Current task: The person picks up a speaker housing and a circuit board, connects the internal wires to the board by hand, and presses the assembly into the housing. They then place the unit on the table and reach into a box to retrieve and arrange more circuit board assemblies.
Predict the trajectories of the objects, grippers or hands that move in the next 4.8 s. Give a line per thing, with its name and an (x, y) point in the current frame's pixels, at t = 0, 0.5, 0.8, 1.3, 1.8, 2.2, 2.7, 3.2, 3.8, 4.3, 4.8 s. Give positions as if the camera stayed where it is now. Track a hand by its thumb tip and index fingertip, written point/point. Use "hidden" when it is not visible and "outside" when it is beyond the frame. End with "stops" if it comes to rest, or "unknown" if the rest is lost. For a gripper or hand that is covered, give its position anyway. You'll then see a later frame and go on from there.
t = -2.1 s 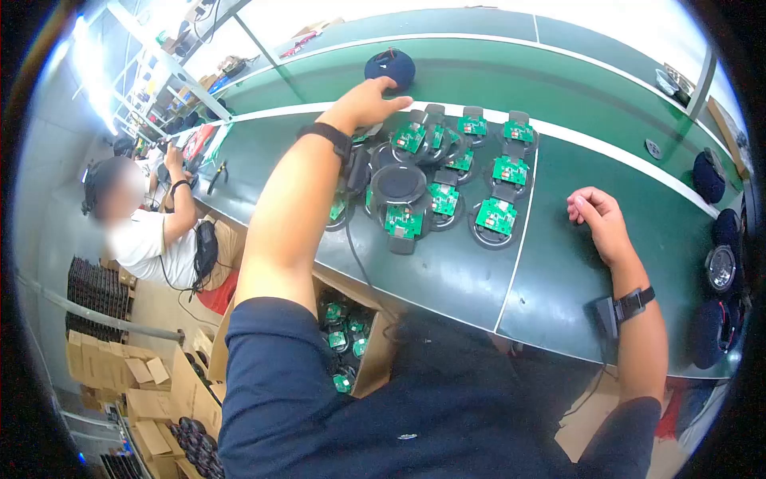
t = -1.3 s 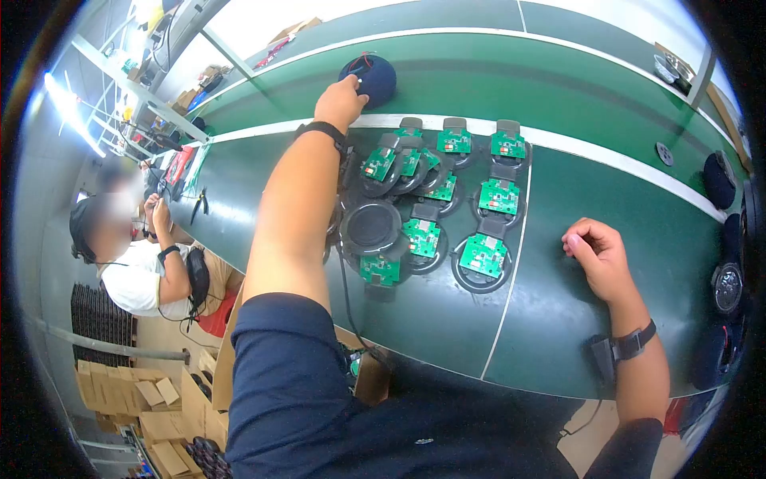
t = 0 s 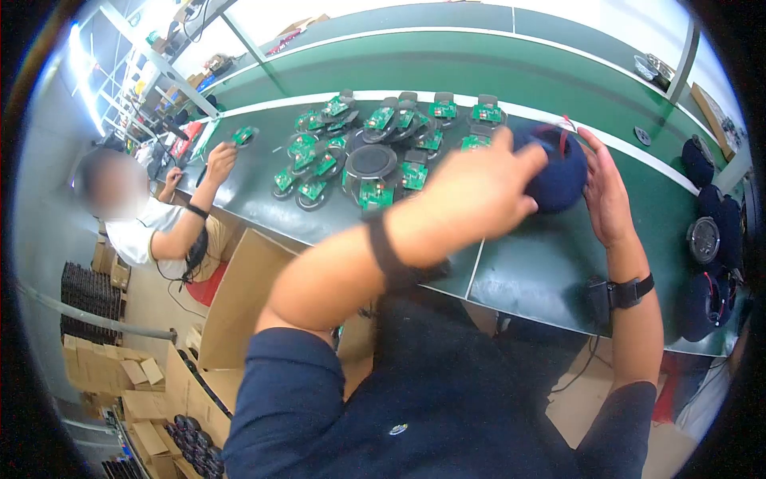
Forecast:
navy fabric speaker housing: (552, 168) (570, 216) (573, 213) (581, 202) (555, 205) (555, 204) (554, 202) (548, 212) (547, 219) (550, 217) (551, 231)
round gray base with green circuit board: (372, 162) (372, 162) (372, 162) (368, 162) (367, 158) (425, 229) (444, 248) (443, 240) (501, 180) (523, 170) (562, 200)
left hand: (524, 208)/(529, 165) (415, 197)/(415, 185) (329, 172)/(320, 171) (360, 174)/(344, 165) (346, 162)/(346, 159) (409, 241)/(417, 226) (415, 278)/(427, 245) (437, 265)/(419, 224) (491, 199)/(484, 167) (502, 155)/(491, 136) (553, 212)/(529, 164)
right hand: (600, 147)/(575, 131) (597, 190)/(592, 170) (595, 185)/(586, 171) (581, 173)/(579, 160) (582, 201)/(593, 205) (591, 205)/(588, 187) (579, 202)/(576, 191) (565, 192)/(561, 198) (565, 216)/(563, 217) (570, 214)/(564, 217) (571, 223)/(569, 218)

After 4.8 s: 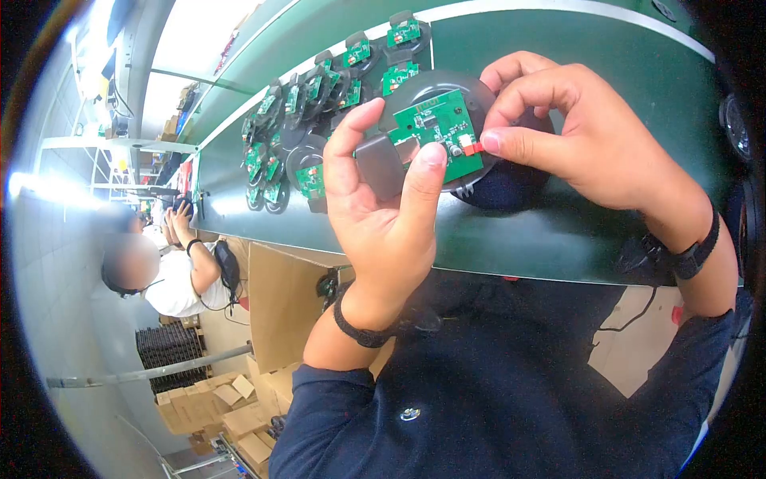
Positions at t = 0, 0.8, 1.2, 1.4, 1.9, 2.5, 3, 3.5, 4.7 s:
round gray base with green circuit board: (438, 132) (438, 124) (434, 126) (434, 130) (444, 134) (420, 129) (415, 129) (441, 129) (440, 122)
left hand: (443, 151)/(374, 100) (445, 146)/(378, 102) (440, 148)/(376, 106) (438, 151)/(375, 107) (446, 160)/(374, 111) (408, 152)/(364, 116) (406, 150)/(363, 116) (431, 156)/(381, 113) (436, 150)/(380, 112)
right hand: (498, 151)/(499, 141) (489, 129)/(489, 135) (487, 138)/(489, 129) (492, 141)/(493, 131) (493, 148)/(513, 137) (493, 62)/(467, 63) (494, 90)/(478, 98) (490, 147)/(489, 148) (489, 135)/(490, 132)

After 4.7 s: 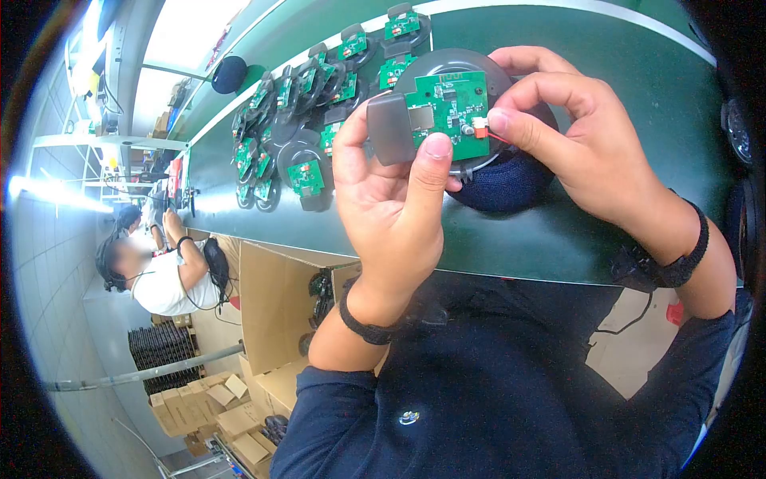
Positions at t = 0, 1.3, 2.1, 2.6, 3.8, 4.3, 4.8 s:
round gray base with green circuit board: (450, 114) (464, 108) (459, 103) (434, 107) (509, 98) (501, 111) (499, 107)
black rubber disc pad: hidden hidden hidden hidden (512, 95) (498, 109) (506, 106)
left hand: (446, 144)/(384, 101) (458, 133)/(407, 104) (455, 121)/(415, 83) (436, 132)/(362, 91) (473, 159)/(494, 104) (470, 103)/(457, 75) (472, 78)/(459, 70)
right hand: (503, 129)/(502, 126) (515, 125)/(516, 121) (517, 129)/(518, 125) (519, 124)/(523, 112) (533, 179)/(530, 75) (503, 161)/(491, 52) (505, 159)/(491, 51)

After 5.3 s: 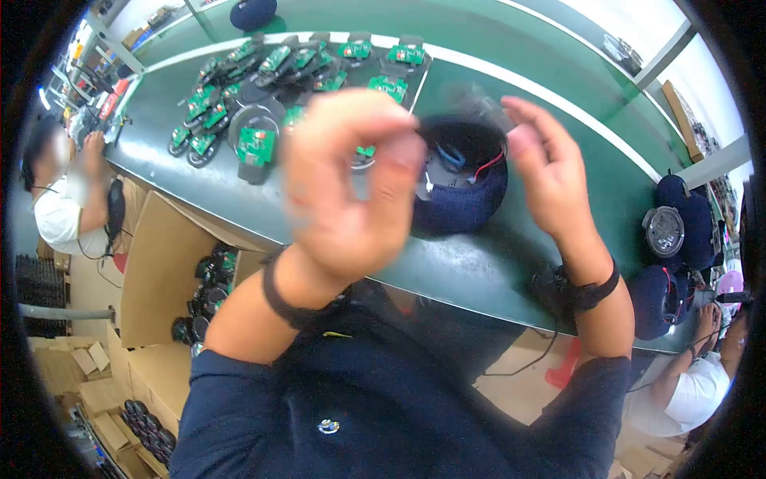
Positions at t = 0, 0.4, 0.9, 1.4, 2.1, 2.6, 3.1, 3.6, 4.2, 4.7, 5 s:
navy fabric speaker housing: (457, 176) (457, 176) (457, 176) (457, 176) (457, 176) (485, 150) (522, 97) (570, 70) (596, 87) stops
round gray base with green circuit board: (491, 110) (526, 99) (482, 113) (487, 97) (497, 104) (504, 145) (534, 86) (579, 57) (606, 72) stops
black rubber disc pad: (432, 147) (386, 145) (395, 51) (477, 12) (468, 39) (471, 39) (481, 43) (491, 47) stops
navy fabric speaker housing: (253, 12) (253, 12) (253, 12) (253, 12) (253, 12) (253, 12) (253, 12) (253, 12) outside (288, 3) (290, 4)
left hand: (405, 138)/(388, 102) (346, 155)/(366, 143) (358, 48)/(383, 50) (468, 14)/(463, 11) (458, 35)/(458, 37) (455, 33)/(456, 37) (485, 15)/(469, 18) (288, 236)/(266, 253) (265, 6)/outside (282, 16)/outside (281, 21)/(271, 3)
right hand: (505, 134)/(504, 105) (572, 98)/(502, 90) (495, 166)/(509, 112) (492, 155)/(515, 105) (508, 124)/(531, 105) (508, 193)/(507, 133) (508, 102)/(542, 69) (560, 51)/(588, 50) (441, 110)/(437, 108) (437, 121)/(433, 120) (440, 125)/(434, 124)

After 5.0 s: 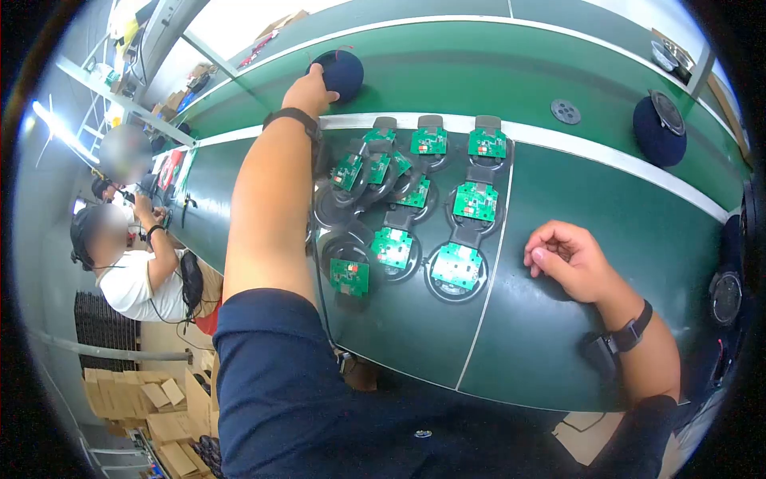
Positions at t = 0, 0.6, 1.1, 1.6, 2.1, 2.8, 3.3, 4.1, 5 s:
navy fabric speaker housing: (337, 75) (491, 244) (555, 348) (548, 330) (543, 323) (536, 331) stops
round gray base with green circuit board: (348, 273) (348, 273) (348, 273) (345, 277) (440, 336) (530, 296) (531, 263) (542, 281) (557, 325)
left hand: (334, 99)/(317, 77) (443, 309)/(436, 246) (517, 401)/(540, 367) (363, 287)/(323, 265) (435, 343)/(414, 284) (533, 308)/(503, 249) (509, 257)/(483, 216) (526, 295)/(494, 223) (538, 345)/(527, 282)
right hand: (535, 256)/(529, 252) (585, 241)/(560, 197) (599, 320)/(595, 282) (582, 334)/(593, 277) (569, 364)/(597, 299) (571, 376)/(569, 373) (548, 346)/(542, 328) (560, 341)/(560, 331) (572, 338)/(576, 338)

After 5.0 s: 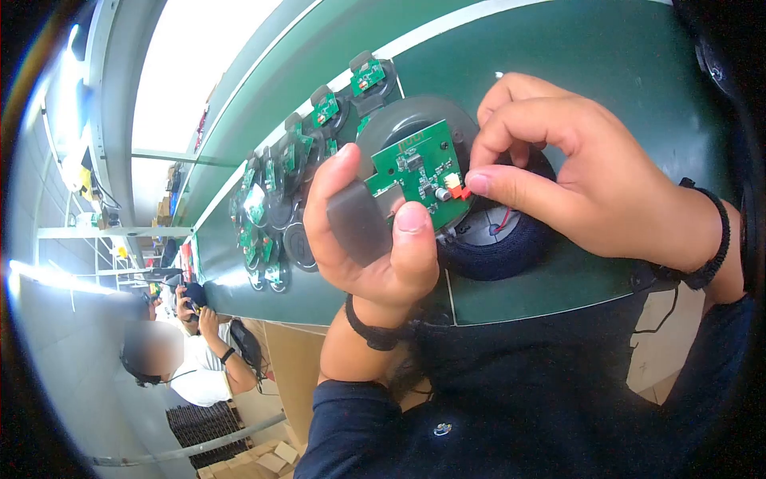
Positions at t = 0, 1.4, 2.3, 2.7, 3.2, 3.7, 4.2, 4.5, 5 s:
round gray base with green circuit board: (419, 174) (402, 167) (432, 171) (435, 172) (433, 163) (404, 168) (377, 214) (364, 252) (397, 282)
left hand: (417, 214)/(323, 152) (400, 205)/(311, 151) (427, 206)/(338, 148) (434, 201)/(347, 146) (428, 189)/(350, 132) (394, 175)/(334, 133) (373, 211)/(315, 170) (363, 244)/(318, 205) (417, 270)/(333, 215)
right hand: (497, 185)/(507, 182) (490, 194)/(484, 181) (502, 175)/(510, 171) (492, 173)/(504, 168) (494, 184)/(498, 170) (482, 128)/(485, 99) (495, 104)/(478, 109) (489, 130)/(454, 136) (496, 254)/(490, 232)

